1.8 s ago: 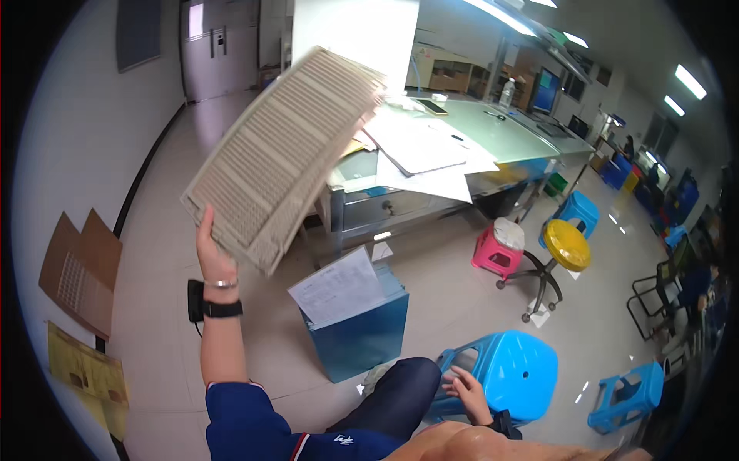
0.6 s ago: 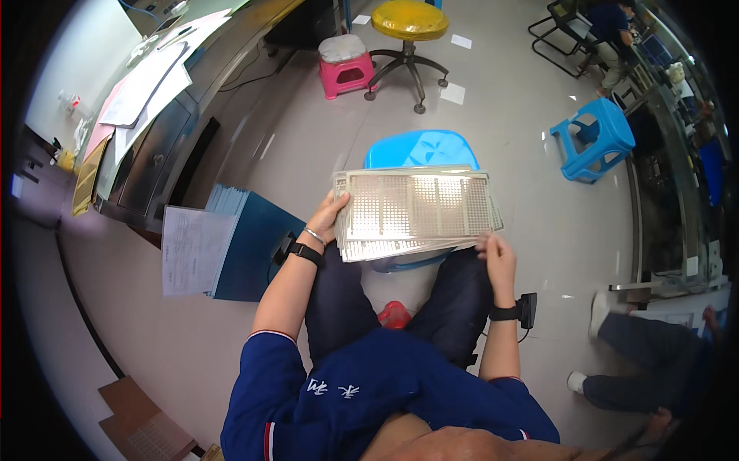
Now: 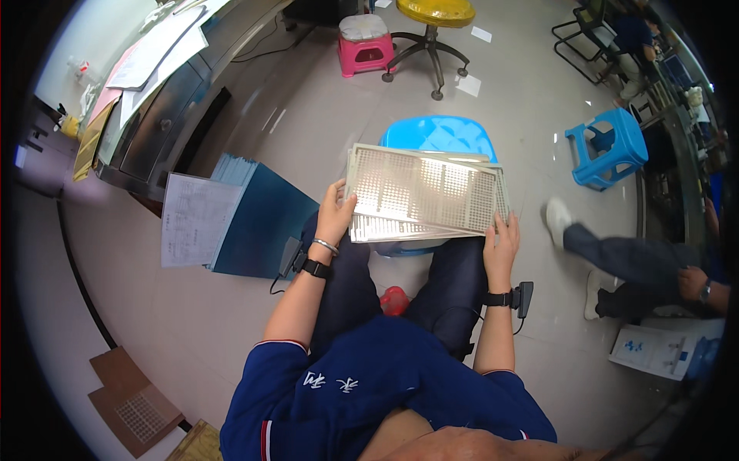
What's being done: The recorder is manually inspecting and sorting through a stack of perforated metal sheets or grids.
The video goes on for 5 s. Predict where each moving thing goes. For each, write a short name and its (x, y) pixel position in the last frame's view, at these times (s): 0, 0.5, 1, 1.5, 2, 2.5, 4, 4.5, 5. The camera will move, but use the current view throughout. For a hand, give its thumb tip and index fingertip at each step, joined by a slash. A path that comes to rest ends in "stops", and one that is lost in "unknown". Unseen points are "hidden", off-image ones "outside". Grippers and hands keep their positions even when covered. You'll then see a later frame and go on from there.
stack of perforated metal sheets: (427, 194) (419, 193) (420, 200) (413, 192) (428, 182) (443, 162) (440, 174) (427, 227) (428, 224)
blue plastic stool: (438, 141) (438, 141) (438, 141) (438, 141) (438, 141) (438, 141) (441, 179) (429, 206) (429, 206)
left hand: (353, 195)/(344, 180) (337, 211)/(342, 197) (338, 212)/(341, 202) (356, 188)/(357, 179) (369, 173)/(369, 160) (363, 152)/(364, 141) (358, 126)/(361, 130) (344, 153)/(346, 157) (353, 158)/(355, 154)
right hand: (493, 229)/(500, 214) (494, 229)/(499, 216) (495, 220)/(510, 205) (474, 213)/(494, 189) (495, 194)/(507, 173) (506, 195)/(514, 185) (453, 232)/(462, 228) (419, 294)/(429, 278) (512, 247)/(506, 226)

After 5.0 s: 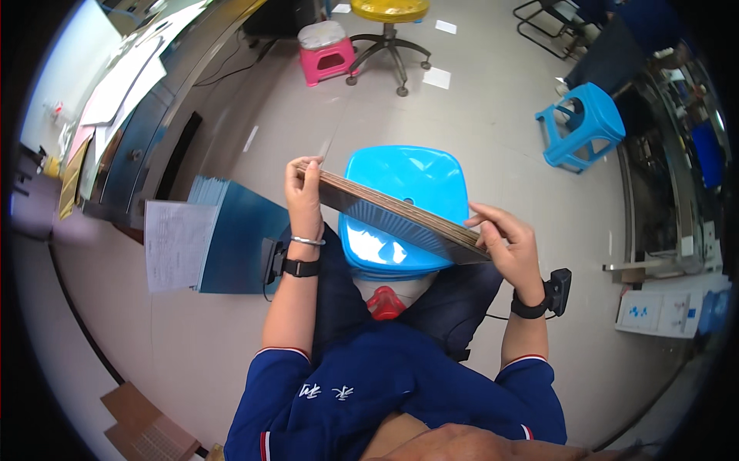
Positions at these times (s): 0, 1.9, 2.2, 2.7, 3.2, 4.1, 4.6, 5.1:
stack of perforated metal sheets: (393, 217) (394, 195) (394, 184) (396, 183) (395, 186) stops
left hand: (312, 163)/(314, 159) (293, 177)/(294, 161) (292, 175)/(284, 160) stops
right hand: (483, 228)/(474, 207) (450, 243)/(439, 214) (455, 226)/(442, 205) (448, 239)/(439, 215) (446, 246)/(438, 216) stops

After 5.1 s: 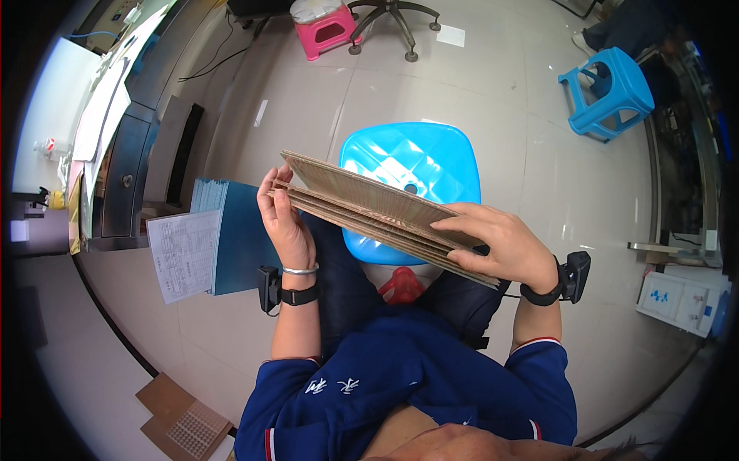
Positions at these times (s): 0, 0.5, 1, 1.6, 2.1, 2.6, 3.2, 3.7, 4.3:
stack of perforated metal sheets: (385, 217) (404, 200) (349, 193) stops
perforated metal sheet: hidden hidden hidden (394, 183) (397, 209) (389, 226) (386, 248) (386, 244) (376, 248)
left hand: (277, 189)/(274, 168) (297, 159)/(305, 147) (312, 166)/(304, 163) (310, 186)/(311, 178) (300, 222)/(309, 212) (285, 239)/(292, 227) (293, 251)/(294, 231) (280, 246)/(286, 230) (270, 250)/(273, 232)
right hand: (455, 256)/(443, 225) (497, 249)/(505, 210) (497, 198)/(497, 183) (473, 212)/(490, 190) (516, 222)/(508, 211) (511, 236)/(503, 223) (518, 230)/(522, 210) (510, 237)/(515, 214) (501, 232)/(491, 207)

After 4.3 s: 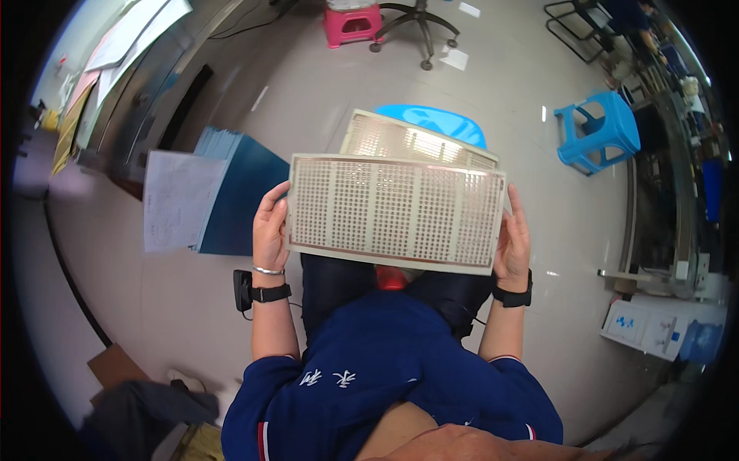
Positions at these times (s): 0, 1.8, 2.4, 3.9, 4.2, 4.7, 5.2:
stack of perforated metal sheets: (418, 142) (425, 161) stops
perforated metal sheet: (395, 213) (262, 220) stops
perforated metal sheet: hidden hidden (418, 181) (404, 230) (410, 250) (406, 244) (404, 244)
left hand: (281, 201)/(288, 185) (293, 234)/(303, 229) (351, 157)/(352, 148) (305, 236)/(310, 227) (321, 245)/(320, 222) (306, 239)/(315, 216) (301, 235)/(304, 214)
right hand: (509, 216)/(501, 195) (479, 177)/(483, 158) (493, 210)/(501, 195) (507, 250)/(505, 239) (514, 251)/(514, 242) (515, 248)/(517, 231) (508, 250)/(508, 233)

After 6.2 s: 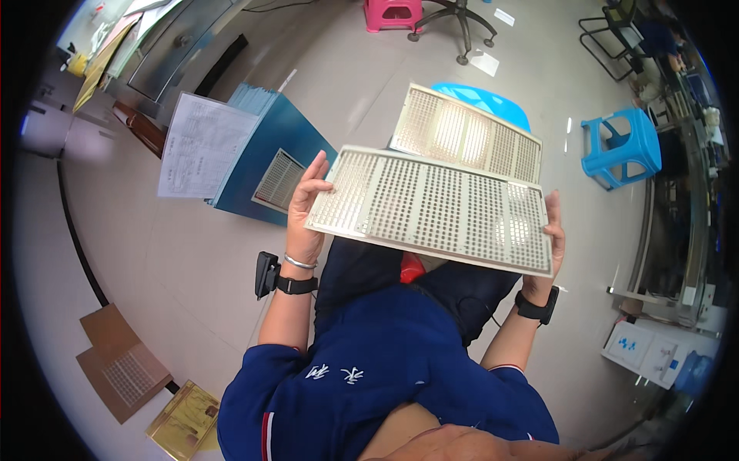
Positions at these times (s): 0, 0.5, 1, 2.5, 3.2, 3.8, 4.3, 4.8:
perforated metal sheet: (432, 210) (394, 206) (342, 198) (291, 179) stops
perforated metal sheet: hidden hidden hidden (466, 144) (454, 218) (451, 219) (439, 195) (442, 214)
left hand: (333, 196)/(329, 189) (291, 187)/(299, 169) (328, 226)/(329, 217) (385, 147)/(385, 128) (359, 188)/(357, 174) (341, 188)/(352, 170) (332, 183)/(334, 161) (337, 188)/(334, 178)
right hand: (541, 234)/(540, 234) (497, 225)/(496, 220) (363, 226)/(348, 210) (539, 201)/(543, 192) (546, 224)/(547, 214) (544, 230)/(549, 212) (544, 224)/(533, 206) (538, 224)/(539, 219)

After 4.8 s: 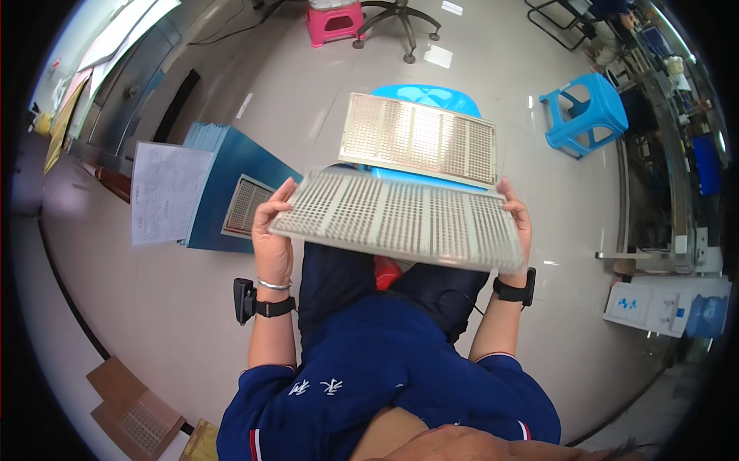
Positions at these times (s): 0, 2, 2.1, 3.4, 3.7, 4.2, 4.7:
perforated metal sheet: (398, 219) (253, 208) stops
perforated metal sheet: hidden hidden hidden (396, 188) (403, 213) (397, 209) (392, 210)
left hand: (292, 212)/(288, 203) (288, 178)/(294, 170) (295, 166)/(301, 158) (296, 205)/(296, 188) (303, 208)/(305, 201) (293, 211)/(302, 196) (285, 211)/(290, 195)
right hand: (503, 210)/(502, 204) (486, 180)/(491, 161) (481, 183)/(486, 164) (505, 212)/(498, 200) (508, 209)/(509, 198) (506, 209)/(507, 192) (502, 209)/(500, 191)

